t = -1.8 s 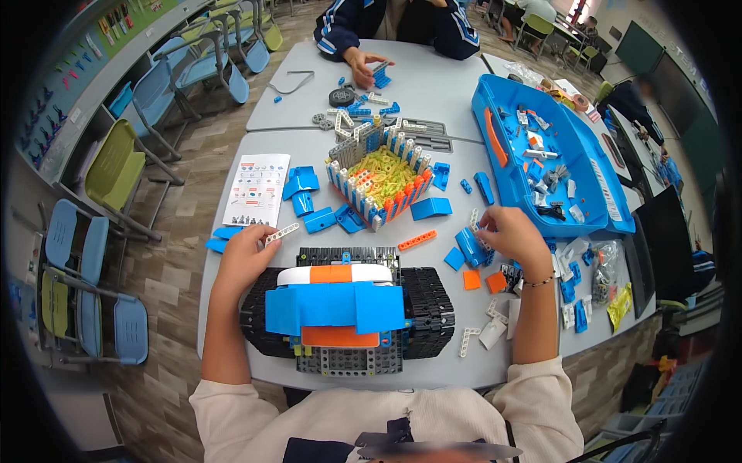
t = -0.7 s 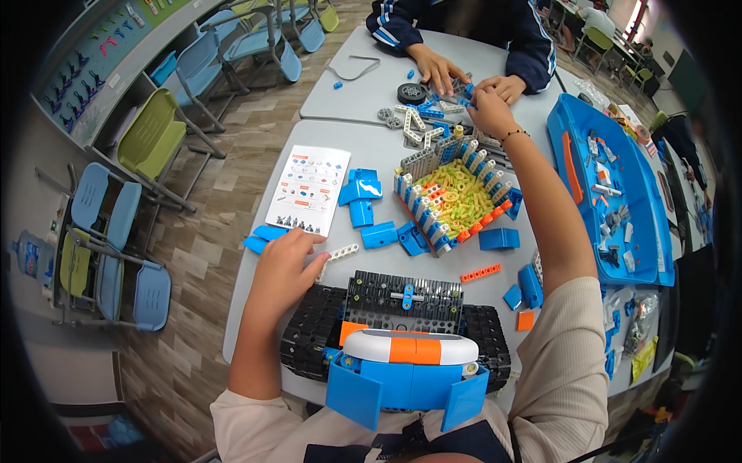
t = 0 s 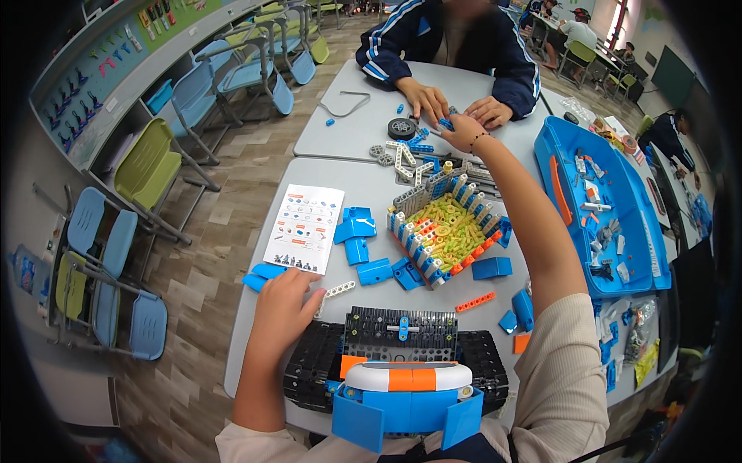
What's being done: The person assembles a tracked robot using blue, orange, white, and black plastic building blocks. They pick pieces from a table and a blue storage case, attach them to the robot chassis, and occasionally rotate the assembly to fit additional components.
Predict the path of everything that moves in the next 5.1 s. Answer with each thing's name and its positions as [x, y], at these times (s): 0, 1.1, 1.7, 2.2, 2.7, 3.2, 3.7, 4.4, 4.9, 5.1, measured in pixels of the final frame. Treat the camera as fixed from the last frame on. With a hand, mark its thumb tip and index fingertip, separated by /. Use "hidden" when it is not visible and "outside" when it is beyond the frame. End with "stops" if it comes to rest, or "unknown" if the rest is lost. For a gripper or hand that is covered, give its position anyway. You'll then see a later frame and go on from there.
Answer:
blue L-shaped beam: hidden hidden [493, 135] [499, 309] [504, 327] [504, 325] [423, 456] [339, 397] [332, 393] [334, 401]
blue L-shaped beam: hidden hidden [485, 144] [495, 319] [486, 333] [486, 333] hidden hidden hidden hidden
left hand: [321, 294]/[316, 282] [322, 293]/[317, 280] [318, 287]/[313, 275] [308, 273]/[300, 255] [280, 258]/[277, 249] [276, 262]/[272, 253] outside/[398, 450] [344, 403]/[340, 382] [354, 403]/[341, 386] [351, 409]/[342, 396]
right hand: [443, 135]/[451, 127] [415, 160]/[436, 160] [477, 154]/[493, 154] [496, 320]/[507, 311] [521, 321]/[520, 313] [506, 331]/[514, 322] [427, 459]/[442, 449] [420, 424]/[426, 414] [434, 422]/[439, 413] [439, 427]/[444, 419]

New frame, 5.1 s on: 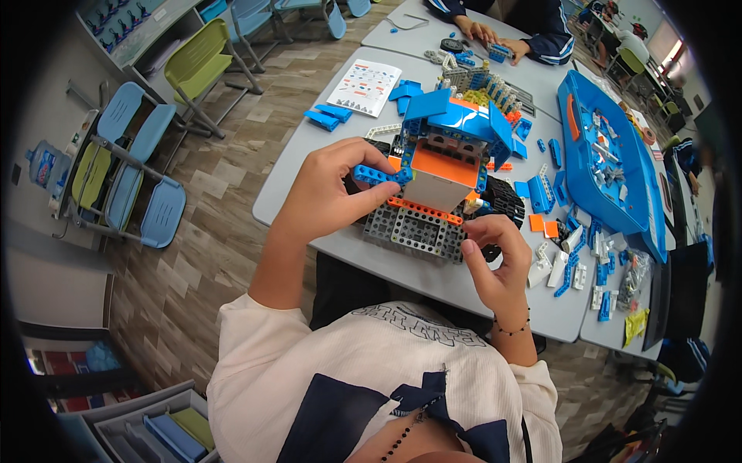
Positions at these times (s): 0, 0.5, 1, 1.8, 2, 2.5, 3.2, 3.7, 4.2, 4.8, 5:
blue L-shaped beam: [380, 176] [390, 171] [395, 167] [397, 173] [396, 178] [391, 173] [394, 182] [401, 180] [402, 179] [405, 175] [407, 171]
left hand: [393, 189]/[388, 173] [393, 187]/[392, 162] [397, 184]/[390, 149] [397, 191]/[392, 172] [396, 194]/[389, 179] [393, 188]/[389, 165] [383, 196]/[386, 171] [393, 191]/[395, 164] [394, 188]/[397, 143] [396, 185]/[404, 152] [397, 182]/[405, 153]
right hand: [463, 243]/[470, 229] [438, 200]/[440, 184] [423, 192]/[430, 183] [422, 197]/[426, 187] [422, 198]/[427, 186] [425, 195]/[428, 180] [427, 197]/[429, 179] [423, 192]/[431, 179] [423, 189]/[431, 179] stops

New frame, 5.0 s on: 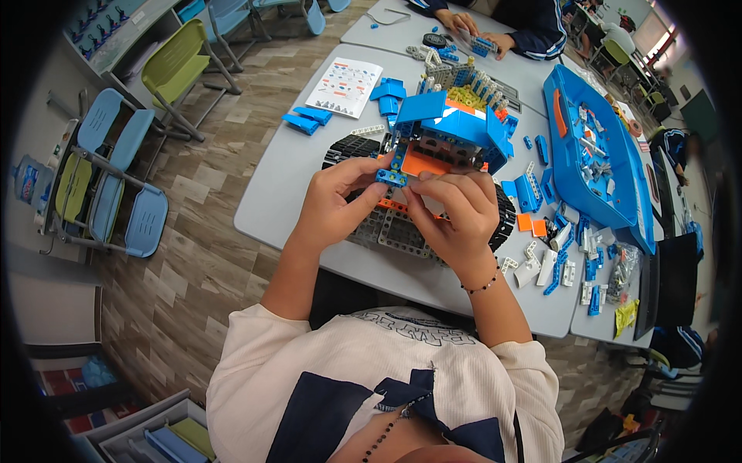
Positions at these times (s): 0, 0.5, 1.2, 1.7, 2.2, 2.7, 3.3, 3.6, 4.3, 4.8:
blue L-shaped beam: [391, 177] [395, 172] [394, 165] [386, 164] [350, 199] [355, 205] [353, 210] [352, 208] [354, 207] [353, 183]
left hand: [381, 189]/[388, 159] [387, 183]/[391, 157] [391, 176]/[385, 160] [380, 174]/[374, 165] [342, 205]/[337, 188] [356, 215]/[352, 202] [358, 224]/[352, 217] [355, 226]/[351, 217] [358, 223]/[352, 214] [348, 194]/[352, 178]
right hand: [412, 192]/[417, 187] [418, 189]/[420, 186] [427, 190]/[422, 183] [477, 250]/[480, 243] [540, 213]/[545, 201] [470, 93]/[464, 90] [461, 109]/[460, 104] [463, 101]/[455, 94] [449, 102]/[445, 97] [445, 104]/[440, 99]

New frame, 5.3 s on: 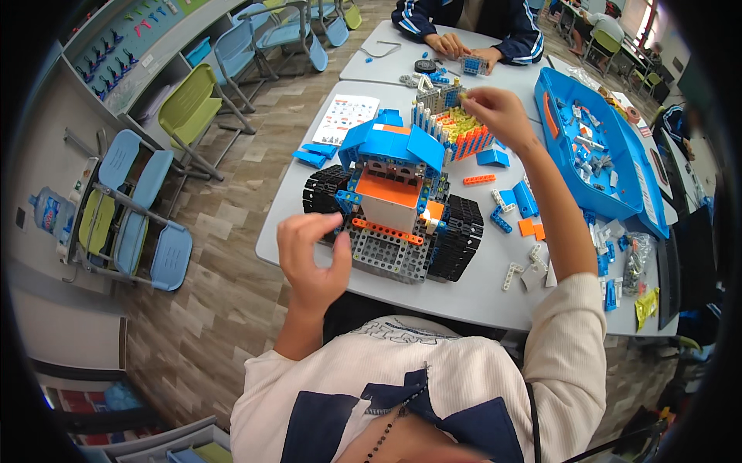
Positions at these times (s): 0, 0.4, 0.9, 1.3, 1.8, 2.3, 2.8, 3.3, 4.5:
yellow-green connector pin: [463, 100] [451, 283] [405, 257] [401, 217] [399, 215] [399, 214] [396, 217] [395, 218] [405, 215]
yellow-green connector pin: hidden [456, 278] [449, 214] [442, 171] [435, 173] [430, 173] hidden hidden hidden
left hand: [348, 235]/[340, 219] [443, 292]/[447, 277] [398, 265]/[398, 253] [398, 226]/[393, 224] [394, 220]/[391, 223] [393, 223]/[393, 215] [389, 226]/[394, 204] [389, 225]/[393, 207] [396, 220]/[402, 204]
right hand: [462, 105]/[462, 100] [450, 290]/[440, 279] [441, 258]/[426, 249] [448, 169]/[440, 156] [437, 181]/[431, 163] [429, 187]/[424, 167] [429, 191]/[426, 169] [428, 191]/[426, 170] [438, 189]/[437, 157]

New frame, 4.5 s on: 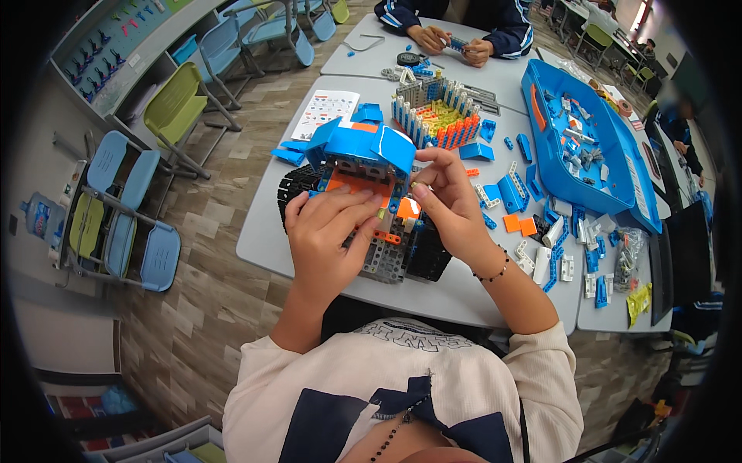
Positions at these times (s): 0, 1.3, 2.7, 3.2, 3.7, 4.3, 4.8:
yellow-green connector pin: [380, 214] hidden [397, 216] stops
left hand: [372, 219]/[377, 203] [377, 261]/[373, 252] [366, 225]/[371, 228] [367, 227]/[378, 232] [374, 228]/[373, 229] [374, 227]/[377, 227] [362, 221]/[364, 210]
right hand: [414, 186]/[413, 152] [399, 272]/[395, 259] [391, 209]/[393, 186] [397, 204]/[393, 184] [401, 209]/[397, 184] [402, 211]/[396, 188] [472, 190]/[471, 162]

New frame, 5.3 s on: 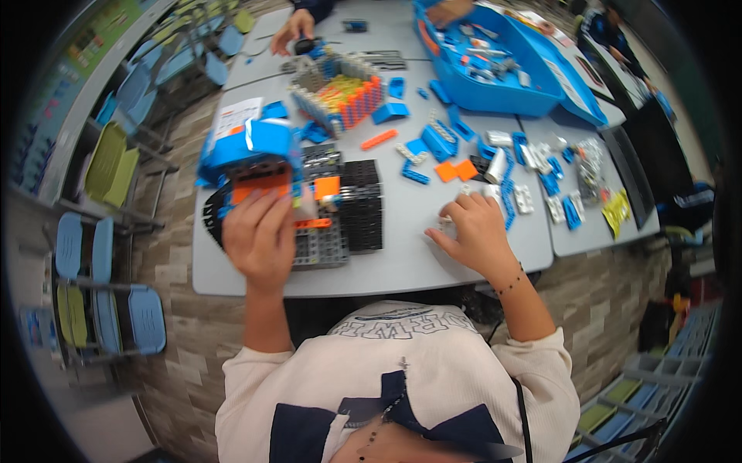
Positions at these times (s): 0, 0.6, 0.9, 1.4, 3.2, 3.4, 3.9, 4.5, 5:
blue L-shaped beam: [413, 174] [413, 174] [405, 174] [421, 183] [322, 208] [323, 206] [322, 199] stops
tracked building-block robot: [281, 199] [265, 203] [265, 203] [265, 203] [291, 195] [293, 190] [292, 185] [287, 183] [284, 185]
left hand: [287, 207]/[285, 197] [253, 247]/[235, 233] [251, 211]/[239, 203] [273, 235]/[243, 225] [306, 221]/[302, 198] [307, 218]/[302, 196] [305, 212]/[299, 196] [310, 213]/[303, 199] [314, 216]/[305, 199]
right hand: [436, 231]/[448, 219] [428, 182]/[431, 169] [423, 183]/[427, 173] [427, 205]/[441, 189] [336, 224]/[323, 191] [340, 218]/[322, 190] [333, 216]/[318, 190] [337, 214]/[321, 191] [339, 211]/[323, 187]

